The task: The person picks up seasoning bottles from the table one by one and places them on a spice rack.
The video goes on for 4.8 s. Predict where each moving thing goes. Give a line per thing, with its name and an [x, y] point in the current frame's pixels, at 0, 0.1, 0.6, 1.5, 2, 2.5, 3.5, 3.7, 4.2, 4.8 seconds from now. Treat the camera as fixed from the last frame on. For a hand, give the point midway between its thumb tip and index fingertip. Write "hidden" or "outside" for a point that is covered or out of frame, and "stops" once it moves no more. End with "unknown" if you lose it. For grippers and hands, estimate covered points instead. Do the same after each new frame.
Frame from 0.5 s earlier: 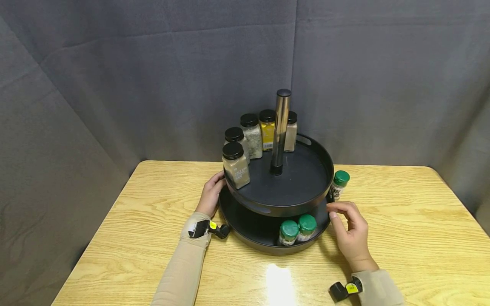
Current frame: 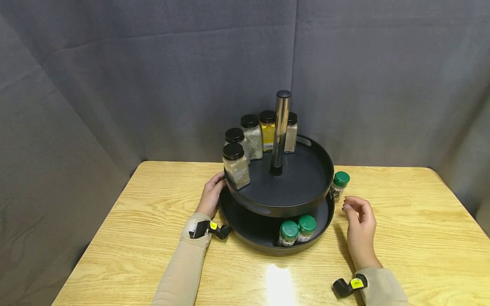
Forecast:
small green-capped seasoning bottle: [339, 187] [339, 187] [339, 187] [340, 185] [340, 186] [342, 186] [351, 190] [350, 191] [332, 202] [326, 209]
right hand: [342, 198] [342, 197] [340, 189] [330, 184] [330, 186] [332, 185] [339, 186] [339, 187] [324, 197] [317, 207]

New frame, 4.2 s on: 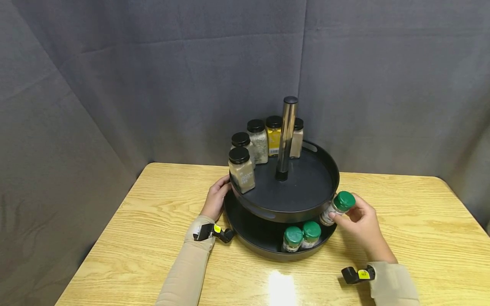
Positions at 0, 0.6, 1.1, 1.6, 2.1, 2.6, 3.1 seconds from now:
small green-capped seasoning bottle: [337, 208] [331, 215] [327, 221] [324, 224] stops
right hand: [329, 203] [321, 213] [317, 216] [314, 220] [313, 225] stops

